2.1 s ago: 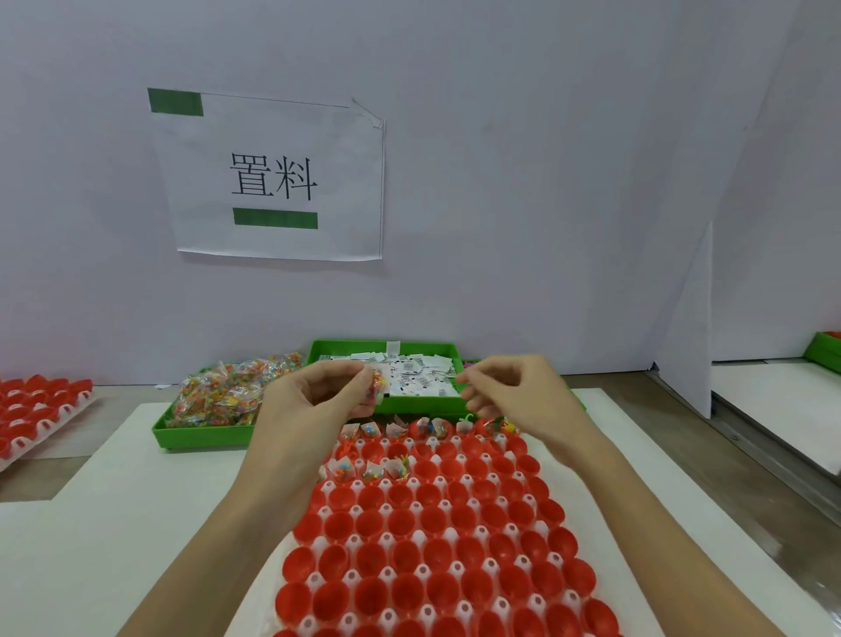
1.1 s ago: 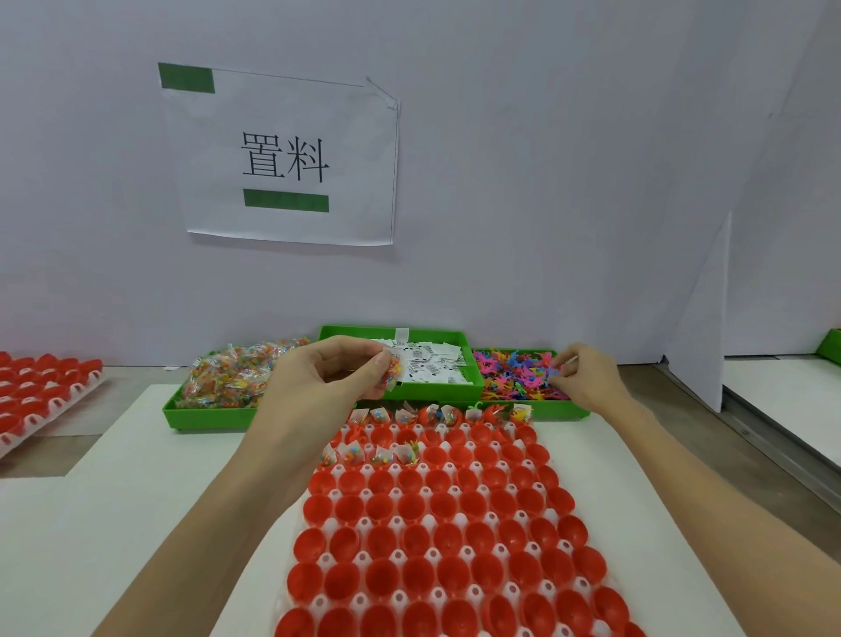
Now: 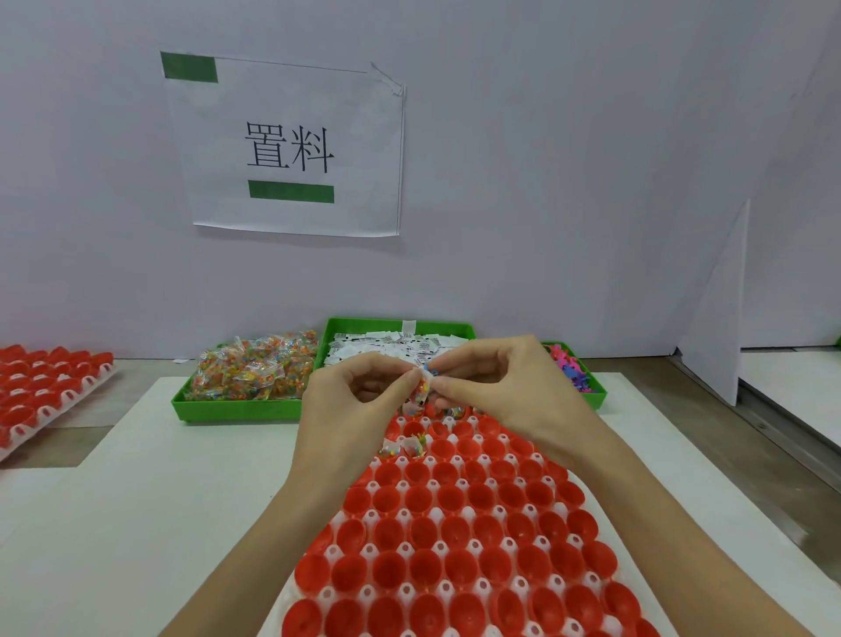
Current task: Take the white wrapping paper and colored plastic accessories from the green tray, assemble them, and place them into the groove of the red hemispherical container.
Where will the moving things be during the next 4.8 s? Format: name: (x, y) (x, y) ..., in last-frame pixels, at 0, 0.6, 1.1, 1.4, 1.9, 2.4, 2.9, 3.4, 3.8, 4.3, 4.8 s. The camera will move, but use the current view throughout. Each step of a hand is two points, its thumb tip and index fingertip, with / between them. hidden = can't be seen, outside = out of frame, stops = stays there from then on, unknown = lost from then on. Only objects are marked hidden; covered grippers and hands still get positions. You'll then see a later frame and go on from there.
clear candy packet with white paper: (420, 389) (444, 428) (446, 438) (440, 447) stops
clear candy packet: hidden hidden hidden hidden hidden hidden hidden (261, 381) (301, 385) (361, 392) (432, 400)
white paper slip: hidden hidden hidden hidden hidden hidden hidden hidden hidden (446, 346) (442, 381)
left hand: (419, 374)/(419, 369) (442, 426)/(445, 419) (414, 444)/(445, 440) (408, 448)/(444, 439) (409, 453)/(439, 429) (274, 394)/(270, 370) (256, 419)/(264, 389) (259, 378)/(267, 371) (332, 353)/(337, 346) (364, 364)/(359, 355) (428, 396)/(427, 382)
right hand: (435, 383)/(430, 367) (442, 429)/(433, 418) (444, 438)/(440, 429) (440, 444)/(440, 437) (445, 438)/(435, 439) (448, 420)/(444, 419) (454, 398)/(449, 403) (462, 356)/(450, 353) (446, 371)/(453, 369) (455, 347)/(454, 340) (446, 365)/(434, 359)

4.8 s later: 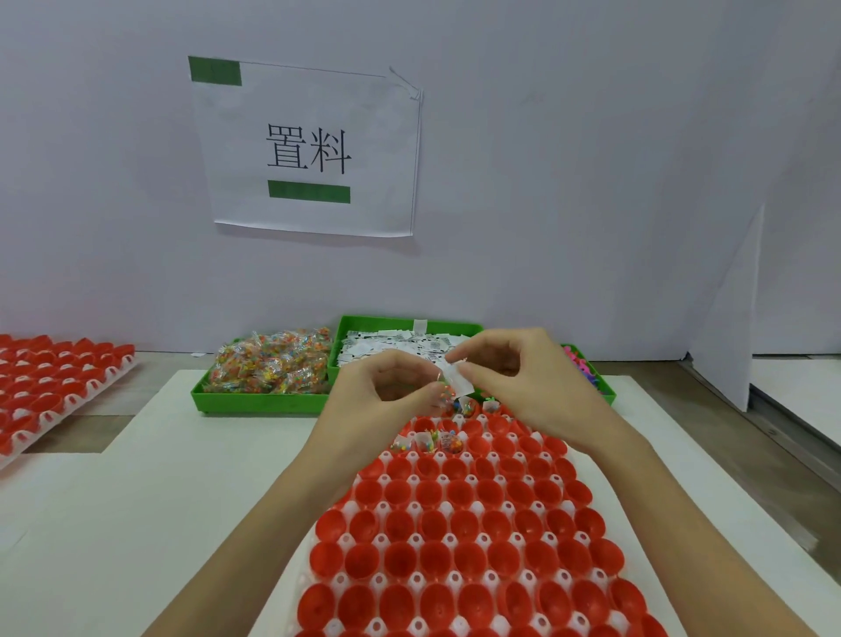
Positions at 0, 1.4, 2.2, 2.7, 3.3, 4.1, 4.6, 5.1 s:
clear candy packet: (444, 395) (431, 407) (433, 407) (433, 408) (434, 407) (432, 404) (453, 406) (442, 403)
white paper slip: (455, 377) (431, 397) (432, 398) (432, 398) (432, 396) (429, 393) (452, 396) (441, 390)
red plastic toy: hidden hidden hidden hidden hidden (536, 352) (470, 395) (447, 402)
left hand: (440, 392)/(439, 378) (431, 400)/(426, 398) (432, 402)/(427, 398) (431, 402)/(427, 400) (431, 401)/(428, 397) (429, 396)/(423, 396) (452, 401)/(448, 398) (446, 398)/(433, 383)
right hand: (459, 362)/(447, 356) (542, 380)/(552, 378) (545, 370)/(538, 363) (551, 367)/(555, 357) (552, 356)/(553, 347) (536, 350)/(536, 352) (479, 394)/(477, 396) (452, 395)/(446, 387)

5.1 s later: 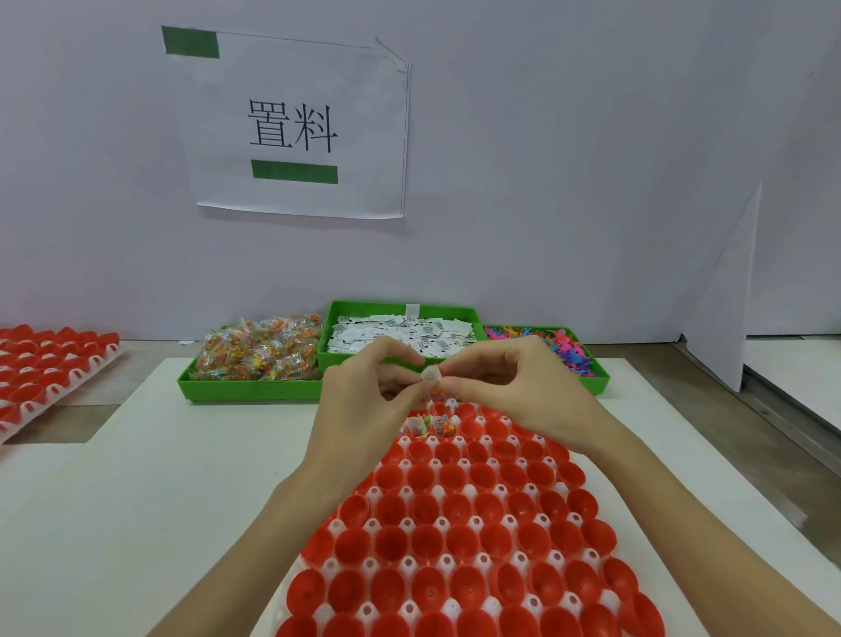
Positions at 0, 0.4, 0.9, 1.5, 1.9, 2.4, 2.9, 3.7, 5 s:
clear candy packet: (432, 387) (468, 414) (470, 423) (470, 425) stops
white paper slip: (431, 374) (468, 406) (470, 414) (470, 423) stops
left hand: (437, 382)/(423, 367) (458, 418)/(468, 396) (437, 442)/(474, 408) (434, 437)/(471, 412) (437, 436)/(473, 412) (409, 386)/(439, 387) (397, 383)/(417, 381) (267, 400)/(293, 361) (297, 354)/(295, 349)
right hand: (442, 379)/(436, 371) (468, 408)/(469, 403) (469, 419)/(472, 415) (469, 419)/(467, 419) (472, 422)/(476, 419) (467, 416)/(464, 412) (467, 415)/(461, 415) (452, 386)/(444, 362) (437, 352)/(443, 348)

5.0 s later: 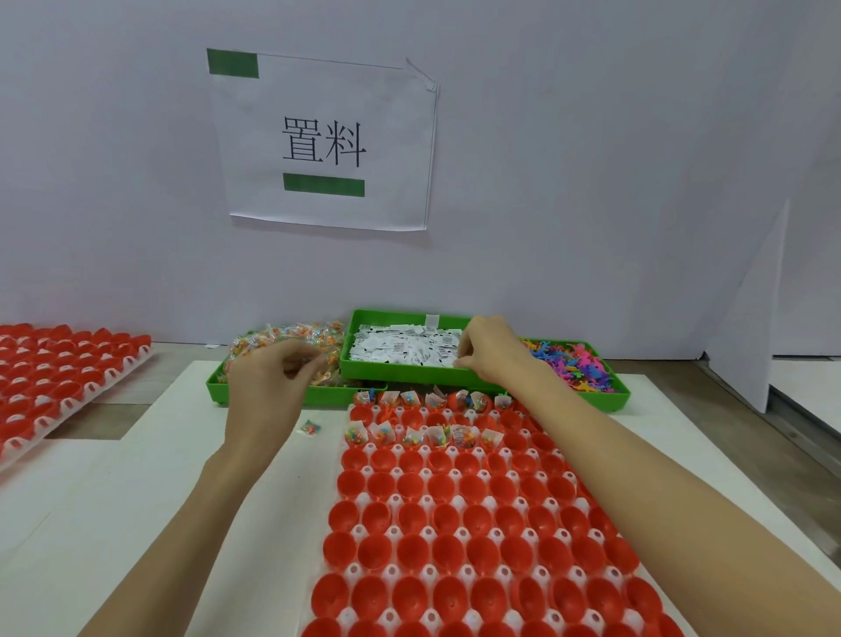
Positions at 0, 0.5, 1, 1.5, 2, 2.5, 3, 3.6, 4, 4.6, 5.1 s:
clear candy packet: (326, 357) (389, 375) (464, 397) (437, 392) (445, 384) (473, 409) (451, 405) (431, 422) (447, 415) (523, 401) (514, 428)
white paper slip: hidden (470, 344) (492, 389) (482, 348) (471, 372) (474, 394) (452, 397) (430, 414) (449, 407) (521, 394) hidden
pink plastic toy: hidden hidden hidden hidden hidden hidden hidden hidden (558, 360) (528, 383) (520, 423)
left hand: (323, 360)/(321, 355) (391, 362)/(393, 359) (454, 388)/(458, 390) (429, 387)/(437, 387) (440, 383)/(441, 382) (472, 399)/(466, 378) (450, 395)/(455, 390) (427, 419)/(434, 409) (444, 408)/(451, 402) (519, 396)/(518, 391) (515, 427)/(530, 413)
right hand: (457, 362)/(462, 359) (464, 340)/(477, 351) (504, 388)/(505, 381) (485, 340)/(482, 339) (474, 357)/(476, 361) (484, 397)/(476, 391) (559, 362)/(548, 358) (558, 372)/(559, 378) (563, 358)/(557, 359) (541, 385)/(529, 378) (518, 425)/(522, 418)

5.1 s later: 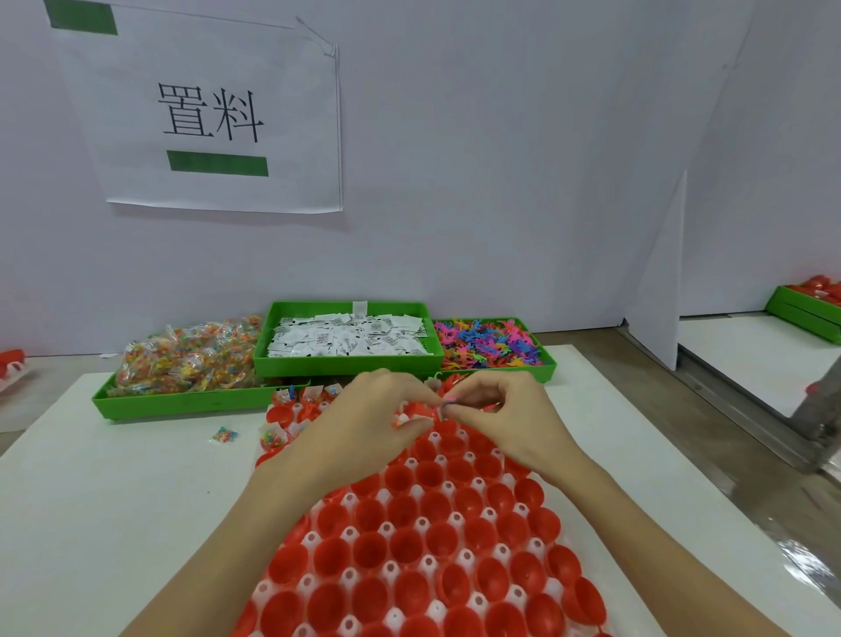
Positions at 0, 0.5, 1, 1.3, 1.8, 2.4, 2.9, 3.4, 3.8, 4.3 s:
left hand: (437, 411)/(453, 395) (418, 418)/(449, 400) (401, 421)/(454, 407) (396, 431)/(455, 403) (389, 401)/(427, 388) (233, 339)/(243, 333) (215, 374)/(216, 366) (228, 375)/(238, 373) (204, 313)/(209, 320) (295, 301)/(313, 306)
right hand: (442, 409)/(445, 401) (439, 417)/(441, 411) (447, 417)/(444, 415) (448, 417)/(441, 413) (446, 418)/(446, 402) (451, 413)/(450, 410) (460, 387)/(453, 385) (388, 331)/(381, 331) (385, 346)/(401, 343) (384, 335)/(399, 335)

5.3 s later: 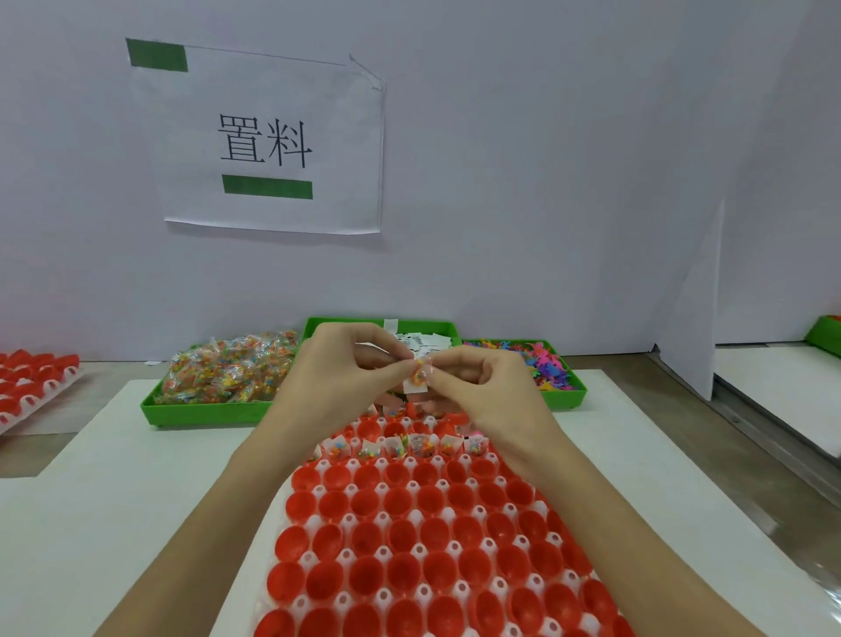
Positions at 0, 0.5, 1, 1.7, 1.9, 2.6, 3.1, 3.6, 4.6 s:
clear candy packet: (420, 374) (418, 363) (423, 371) (437, 381) (476, 395) (505, 423) hidden hidden (506, 444)
white paper slip: (415, 385) (415, 370) (419, 378) (434, 385) (470, 399) (504, 419) hidden hidden (505, 440)
blue plastic toy: hidden hidden hidden (547, 356) (512, 375) (510, 413) hidden hidden hidden
left hand: (414, 360)/(410, 360) (415, 353)/(419, 349) (421, 358)/(424, 351) (437, 366)/(441, 361) (470, 382)/(475, 379) (492, 428)/(506, 393) (487, 458)/(507, 428) (493, 462)/(510, 433) (255, 399)/(267, 376)
right hand: (426, 370)/(419, 364) (456, 341)/(447, 334) (558, 372)/(558, 366) (554, 351)/(550, 354) (519, 375)/(516, 370) (510, 418)/(509, 414) (499, 439)/(504, 441) (504, 434)/(504, 430) (517, 417)/(509, 419)

